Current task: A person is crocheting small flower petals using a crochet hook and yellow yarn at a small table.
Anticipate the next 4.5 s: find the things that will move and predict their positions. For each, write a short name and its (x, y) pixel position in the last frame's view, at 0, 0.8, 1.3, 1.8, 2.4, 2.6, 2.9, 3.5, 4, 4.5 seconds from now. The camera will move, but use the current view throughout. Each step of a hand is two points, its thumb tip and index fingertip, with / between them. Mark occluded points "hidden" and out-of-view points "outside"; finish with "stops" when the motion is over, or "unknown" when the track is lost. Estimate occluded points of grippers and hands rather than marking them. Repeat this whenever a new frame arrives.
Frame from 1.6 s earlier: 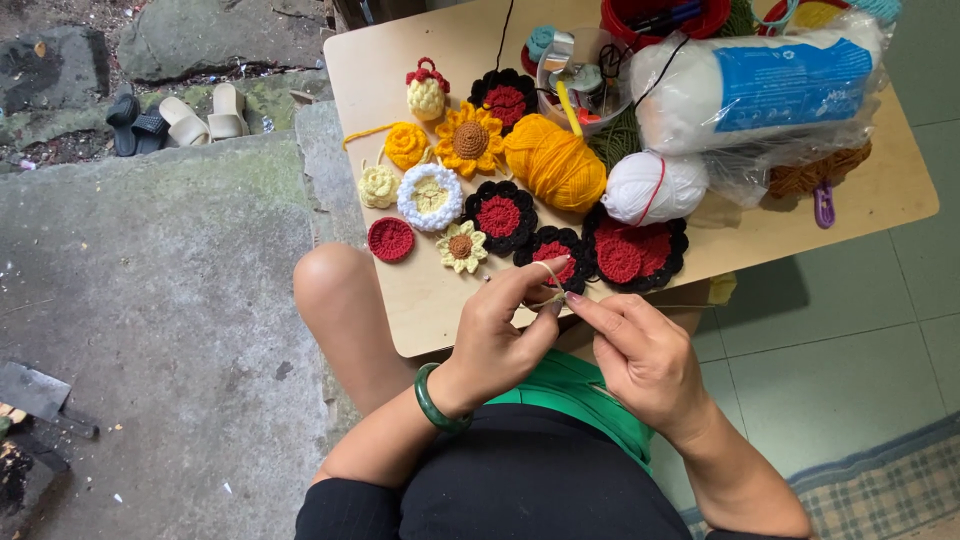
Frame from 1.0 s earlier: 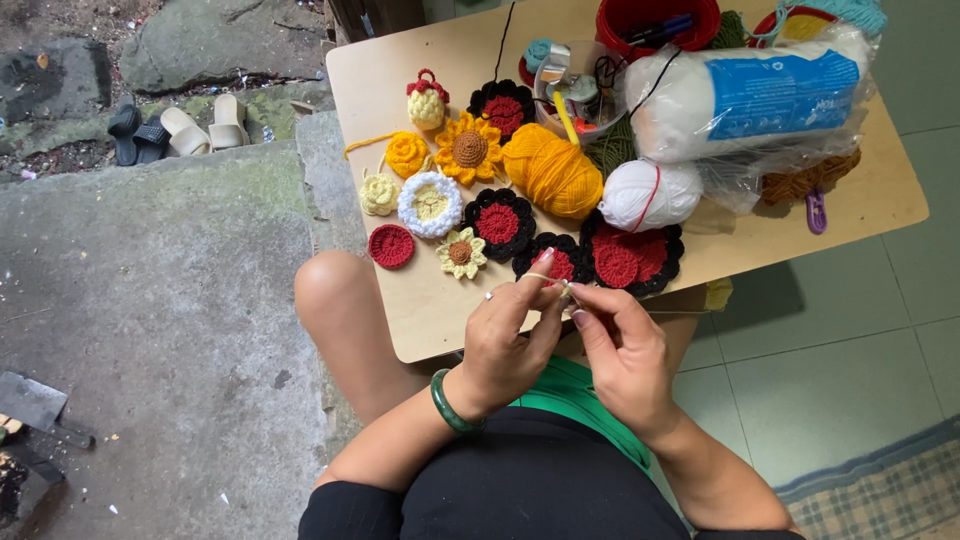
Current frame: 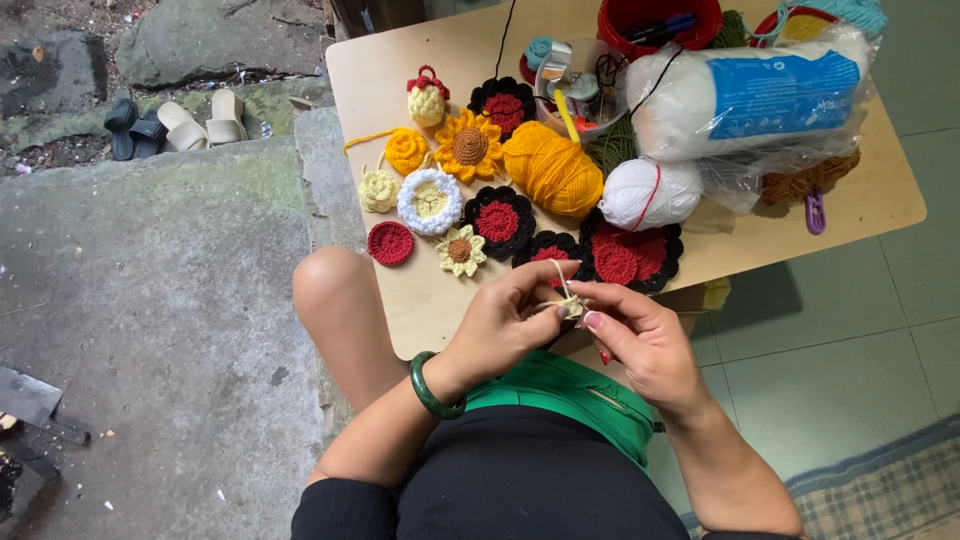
small pale yellow crochet piece: (571, 306) (564, 295) (552, 301) (569, 309) (567, 310) (562, 307) (563, 300) (572, 296) (554, 289) (567, 298)
crochet hook with yellow handle: (595, 330) (593, 312) (589, 314) (597, 327) (598, 322) (597, 321) (595, 320) (593, 315) (594, 307) (601, 324)
left hand: (567, 315)/(575, 264) (562, 299)/(558, 238) (547, 299)/(559, 244) (563, 313)/(579, 259) (566, 315)/(574, 264) (564, 314)/(573, 264) (557, 304)/(570, 256) (568, 299)/(551, 235) (546, 293)/(553, 233) (570, 307)/(578, 256)
right hand: (590, 317)/(573, 285) (581, 307)/(585, 289) (587, 320)/(582, 313) (595, 324)/(582, 292) (596, 327)/(578, 306) (604, 328)/(576, 309) (604, 322)/(574, 303) (582, 304)/(577, 286) (598, 313)/(565, 288) (596, 319)/(578, 286)

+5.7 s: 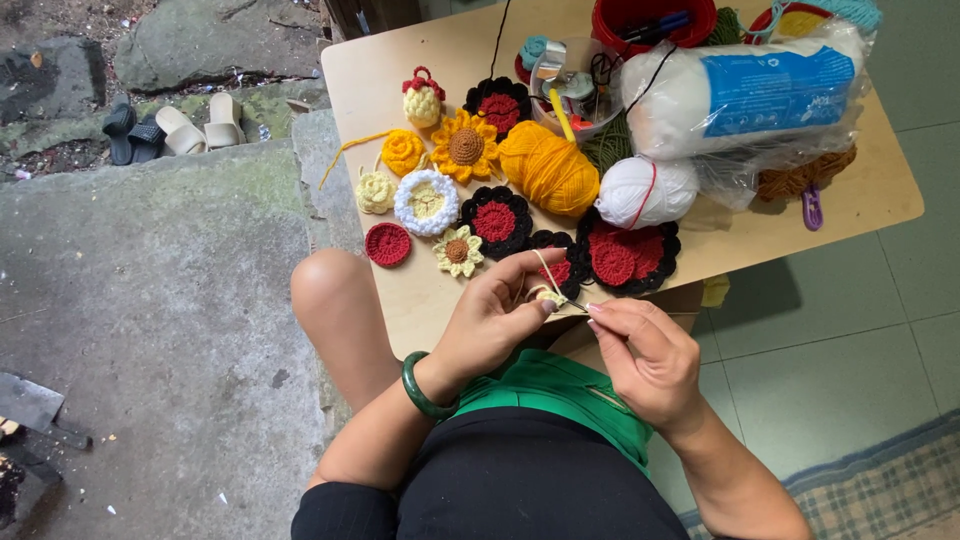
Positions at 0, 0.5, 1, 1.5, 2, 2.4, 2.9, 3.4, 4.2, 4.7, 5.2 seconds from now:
small pale yellow crochet piece: (550, 299) (553, 300) (553, 304) (570, 304) (571, 309) (565, 304) (567, 305) (573, 301) (565, 291) (574, 302) (569, 301)
left hand: (554, 304)/(557, 247) (556, 307)/(569, 254) (555, 311)/(572, 263) (576, 312)/(583, 264) (568, 314)/(569, 263) (569, 311)/(574, 263) (567, 310)/(569, 259) (578, 311)/(573, 258) (565, 302)/(549, 236) (567, 304)/(571, 247) (552, 286)/(565, 255)
right hand: (590, 319)/(586, 313) (598, 322)/(592, 315) (600, 327)/(590, 313) (600, 321)/(585, 291) (603, 324)/(579, 305) (603, 326)/(579, 309) (610, 326)/(576, 308) (601, 320)/(574, 302) (589, 305)/(570, 289) (601, 319)/(578, 285) (597, 320)/(575, 289)

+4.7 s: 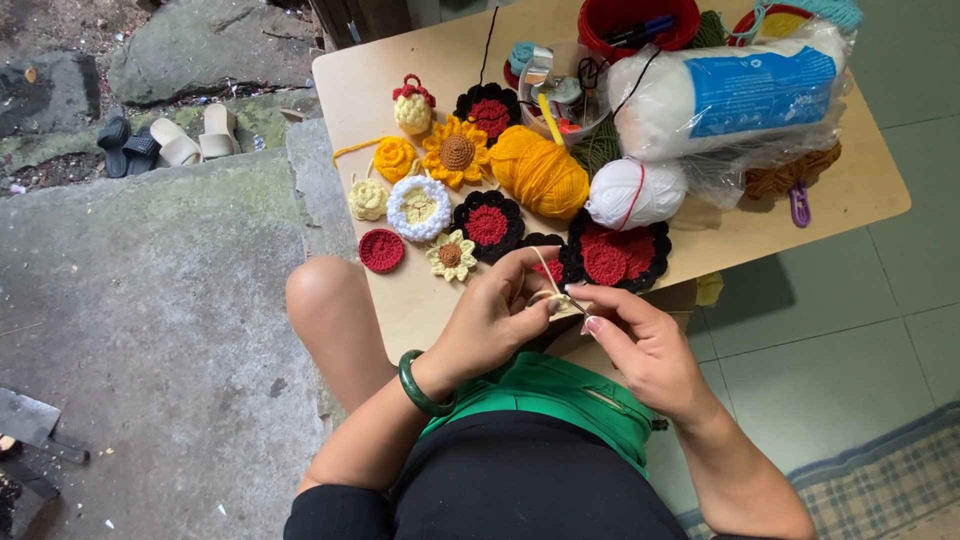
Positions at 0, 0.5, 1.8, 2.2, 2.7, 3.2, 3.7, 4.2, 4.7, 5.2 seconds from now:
left hand: (557, 306)/(560, 249) (541, 288)/(553, 257) (563, 305)/(565, 257) (556, 306)/(552, 247) (549, 306)/(551, 251) (542, 304)/(552, 255) (561, 322)/(572, 271) (551, 312)/(562, 272) (556, 298)/(566, 262) (550, 300)/(546, 244)
right hand: (591, 320)/(567, 286) (587, 320)/(565, 290) (583, 311)/(574, 292) (574, 314)/(574, 301) (584, 320)/(578, 308) (589, 325)/(580, 319) (586, 326)/(570, 297) (599, 334)/(558, 309) (575, 307)/(566, 287) (584, 308)/(557, 290)

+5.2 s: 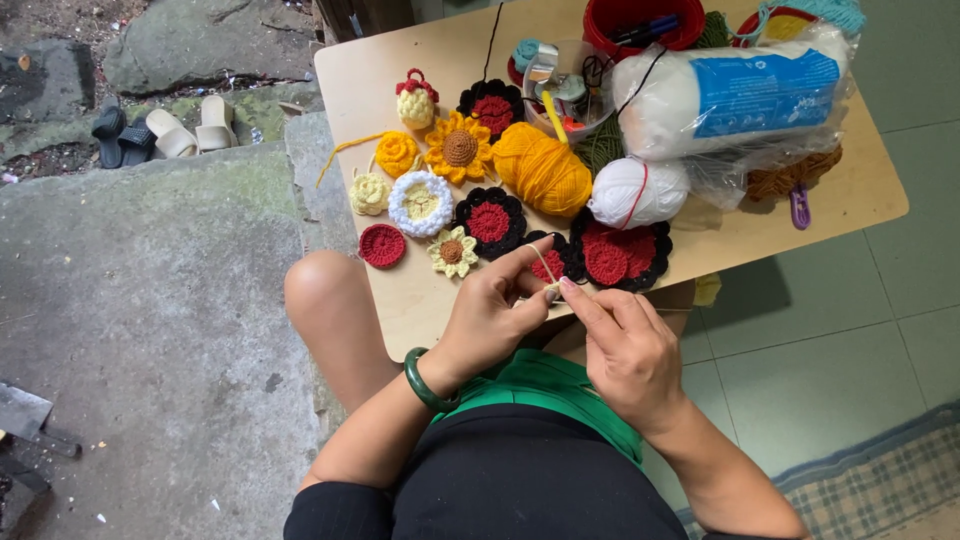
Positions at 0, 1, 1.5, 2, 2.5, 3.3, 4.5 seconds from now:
crochet hook with yellow handle: (591, 305) (590, 330) (592, 310) stops
left hand: (555, 297)/(551, 241) (568, 300)/(571, 256) (555, 297)/(568, 256) (552, 297)/(574, 257) (570, 307)/(580, 259) (558, 302)/(565, 265) (563, 302)/(562, 272)
right hand: (590, 306)/(563, 287) (586, 307)/(586, 283) (590, 314)/(581, 308) (596, 323)/(589, 317) (593, 311)/(577, 280) (589, 315)/(576, 288) (592, 315)/(561, 298)

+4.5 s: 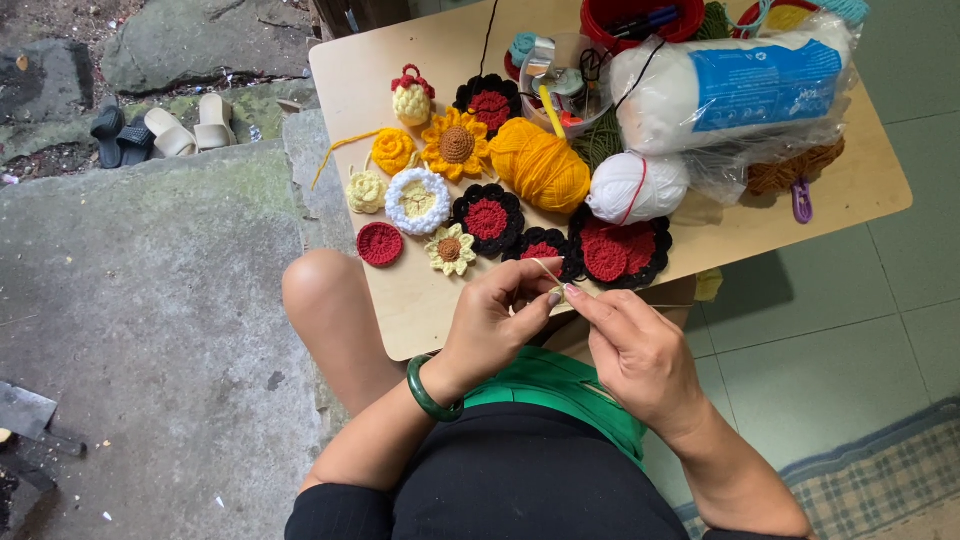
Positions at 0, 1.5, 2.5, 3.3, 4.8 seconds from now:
left hand: (561, 298)/(561, 268) (562, 285)/(545, 233) (551, 294)/(558, 247) (549, 293)/(560, 254) (567, 305)/(572, 255)
right hand: (591, 311)/(559, 295) (574, 297)/(574, 270) (597, 307)/(567, 286) (598, 310)/(566, 287) (604, 316)/(577, 295)

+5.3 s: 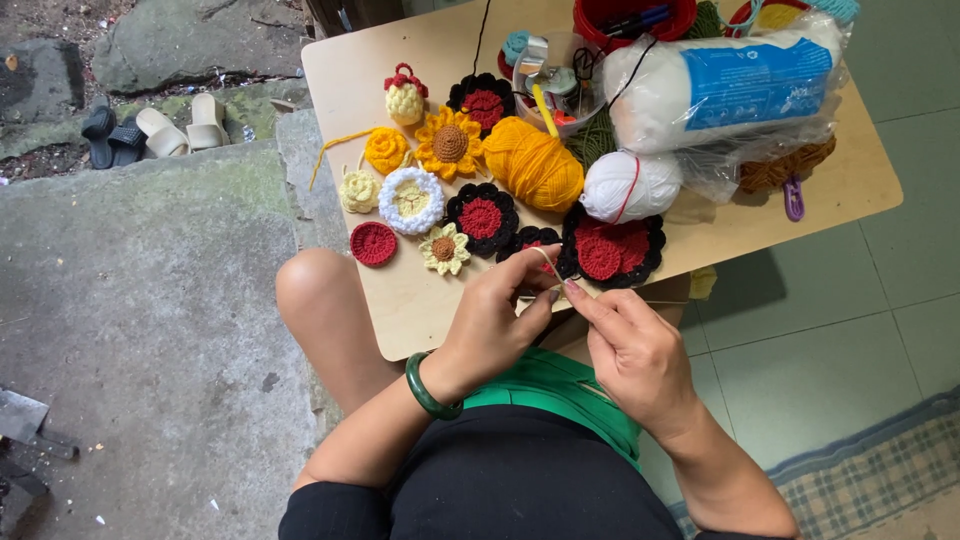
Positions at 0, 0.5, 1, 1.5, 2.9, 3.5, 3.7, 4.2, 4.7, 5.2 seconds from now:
crochet hook with yellow handle: (593, 306) (585, 304) (577, 306) (579, 309) (587, 320) (591, 319) (586, 318) (590, 324) (585, 332) (586, 311)
left hand: (557, 295)/(562, 249) (553, 285)/(553, 244) (547, 280)/(542, 242) (556, 291)/(542, 233) (561, 303)/(565, 254) (565, 320)/(561, 245) (561, 301)/(561, 244) (564, 306)/(568, 250) (562, 293)/(568, 260) (562, 298)/(547, 237)
right hand: (596, 312)/(563, 290) (579, 305)/(560, 282) (568, 298)/(561, 269) (568, 296)/(569, 276) (584, 315)/(570, 284) (582, 307)/(568, 275) (582, 309)/(568, 278) (586, 316)/(568, 284) (581, 306)/(569, 280) (577, 303)/(570, 285)

